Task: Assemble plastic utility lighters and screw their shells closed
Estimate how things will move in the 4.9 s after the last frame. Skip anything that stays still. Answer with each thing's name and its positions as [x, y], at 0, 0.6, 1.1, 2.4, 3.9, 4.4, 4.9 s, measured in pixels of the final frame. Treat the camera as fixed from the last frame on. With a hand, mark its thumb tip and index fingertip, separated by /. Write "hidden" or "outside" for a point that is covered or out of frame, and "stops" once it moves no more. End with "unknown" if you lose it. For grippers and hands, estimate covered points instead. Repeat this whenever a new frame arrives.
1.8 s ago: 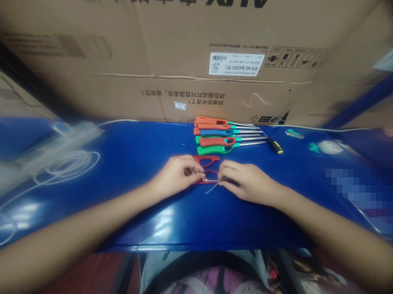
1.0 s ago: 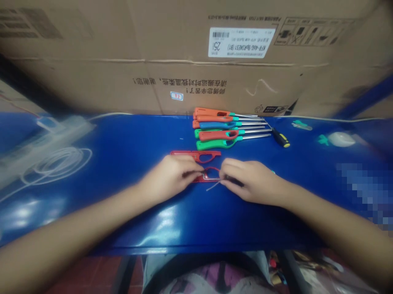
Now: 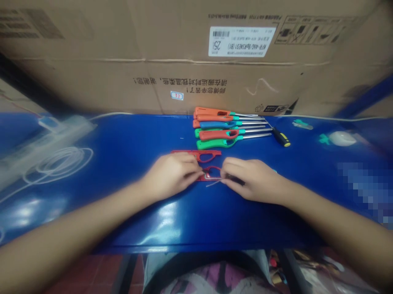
red open lighter with metal nozzle: [211, 174] [211, 175] [212, 174] [214, 173] [218, 168] stops
left hand: [202, 174]/[201, 175] [202, 183]/[198, 177] [201, 181]/[198, 178] [205, 181]/[211, 177] [203, 177]/[217, 174] stops
right hand: [224, 180]/[226, 181] [224, 181]/[227, 181] [223, 181]/[228, 182] [224, 176]/[221, 174] [229, 182]/[227, 180] [232, 172]/[233, 172] [232, 173]/[231, 173]

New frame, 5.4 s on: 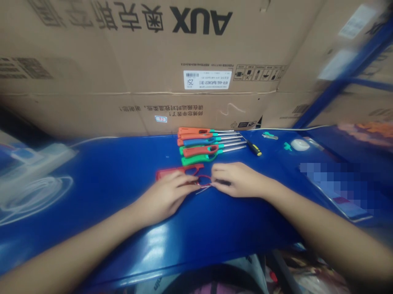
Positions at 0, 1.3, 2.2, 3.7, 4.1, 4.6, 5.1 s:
orange and green lighter pair: [203, 150] [201, 152] [202, 156] [208, 162] [208, 158] [204, 151] [206, 155]
orange utility lighter: [197, 131] [197, 131] [197, 131] hidden [200, 123] [203, 141] [207, 147]
left hand: [188, 192]/[202, 188] [191, 153]/[187, 154] [189, 162]/[189, 155] [208, 168]/[206, 164] [205, 163]/[208, 155] [202, 155]/[206, 145] [202, 161]/[204, 149]
right hand: [215, 185]/[215, 186] [219, 155]/[211, 152] [226, 157]/[220, 147] unknown

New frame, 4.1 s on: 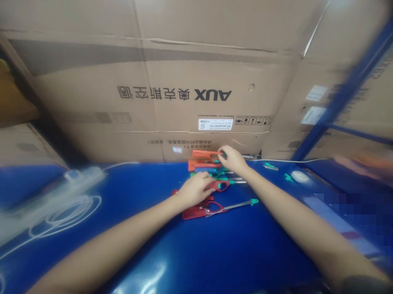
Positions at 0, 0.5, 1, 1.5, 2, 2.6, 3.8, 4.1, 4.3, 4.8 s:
orange and green lighter pair: [216, 185] [213, 178] [214, 182] [216, 182] [212, 160] [206, 158] stops
orange utility lighter: [209, 154] [214, 170] [218, 175] [219, 176] [218, 195] [231, 178] [235, 216] [230, 215] [227, 213] [222, 214]
black and yellow screwdriver: [258, 178] [258, 178] [258, 178] [258, 178] [258, 178] hidden [255, 171] [251, 158] [241, 179] [229, 190]
green nozzle collar: hidden [226, 175] [227, 180] [228, 180] hidden hidden [251, 206] [250, 209] [249, 209] hidden
left hand: [214, 190]/[216, 183] [211, 182]/[214, 173] [211, 187]/[213, 176] [214, 185]/[217, 174] [208, 165]/[208, 158] [212, 189]/[214, 172] [221, 226]/[223, 206] [214, 226]/[221, 212] stops
right hand: [215, 156]/[216, 151] [233, 174]/[229, 174] [234, 178]/[233, 179] [234, 178]/[234, 180] [230, 190]/[230, 191] [242, 177]/[240, 175] [259, 179]/[254, 172] [249, 157]/[250, 160] [243, 166]/[240, 174] [227, 188]/[225, 188]

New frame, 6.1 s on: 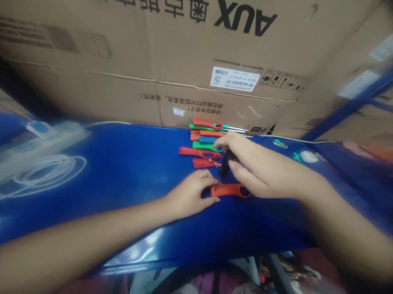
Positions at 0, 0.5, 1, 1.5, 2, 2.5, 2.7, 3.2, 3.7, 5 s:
black and yellow screwdriver: [227, 163] [229, 165] [230, 166] [229, 165] [230, 165] [231, 167] [232, 166] [232, 165] [231, 167] [272, 165]
left hand: [219, 200]/[222, 187] [219, 199]/[221, 187] [218, 197]/[222, 186] [217, 196]/[218, 192] [217, 196]/[216, 193] [217, 196]/[216, 194] [218, 196]/[216, 193] [218, 196]/[216, 193] [217, 196]/[215, 193] [217, 188]/[208, 190]
right hand: [222, 164]/[220, 157] [228, 167]/[218, 152] [229, 169]/[221, 157] [228, 168]/[221, 159] [227, 168]/[217, 148] [230, 174]/[220, 160] [228, 171]/[221, 159] [226, 169]/[225, 161] [228, 172]/[225, 164] [257, 177]/[252, 172]

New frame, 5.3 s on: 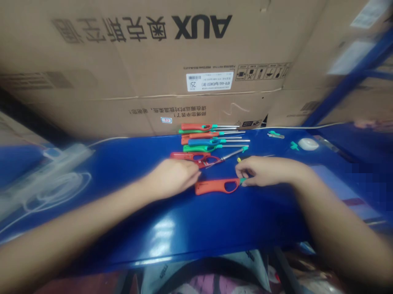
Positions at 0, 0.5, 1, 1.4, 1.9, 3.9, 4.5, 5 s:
orange utility lighter: [219, 186] [212, 184] [201, 189] [189, 187] [200, 189] [212, 189] [214, 187] [217, 187]
green nozzle collar: [243, 180] [236, 177] [227, 177] [220, 177] hidden hidden hidden hidden
left hand: [197, 175]/[191, 178] [172, 161]/[164, 168] [200, 199]/[195, 191] [189, 198]/[189, 187] [205, 200]/[203, 184] [206, 195]/[208, 189] [210, 194]/[214, 185] [214, 195]/[215, 186]
right hand: [247, 184]/[246, 182] [240, 184]/[241, 184] [211, 186]/[216, 189] [219, 180]/[224, 182] [211, 192]/[211, 181] [216, 202]/[213, 186] [217, 198]/[215, 182] [219, 198]/[220, 186]

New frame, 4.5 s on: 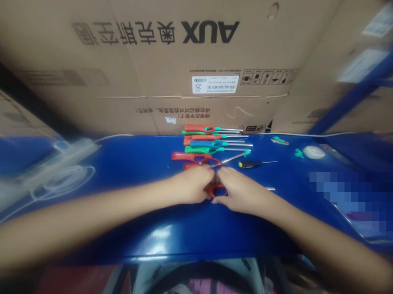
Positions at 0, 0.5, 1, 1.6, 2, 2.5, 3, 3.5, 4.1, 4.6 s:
orange utility lighter: [213, 189] [216, 190] [210, 186] [204, 174] [202, 170] [204, 175] [203, 174] [201, 178] [202, 195] [203, 195]
left hand: [208, 196]/[213, 187] [213, 198]/[214, 188] [204, 194]/[209, 185] [197, 186]/[201, 169] [198, 187]/[200, 168] [198, 186]/[200, 167] [197, 178]/[200, 171] [192, 173]/[188, 184] [194, 194]/[179, 210] [190, 203]/[186, 196]
right hand: [215, 201]/[214, 184] [218, 201]/[219, 188] [219, 194]/[222, 187] [214, 180]/[210, 174] [215, 164]/[216, 172] [211, 177]/[210, 174] [208, 181]/[212, 174] [219, 184]/[226, 173] [245, 195]/[244, 197] [244, 199]/[243, 202]

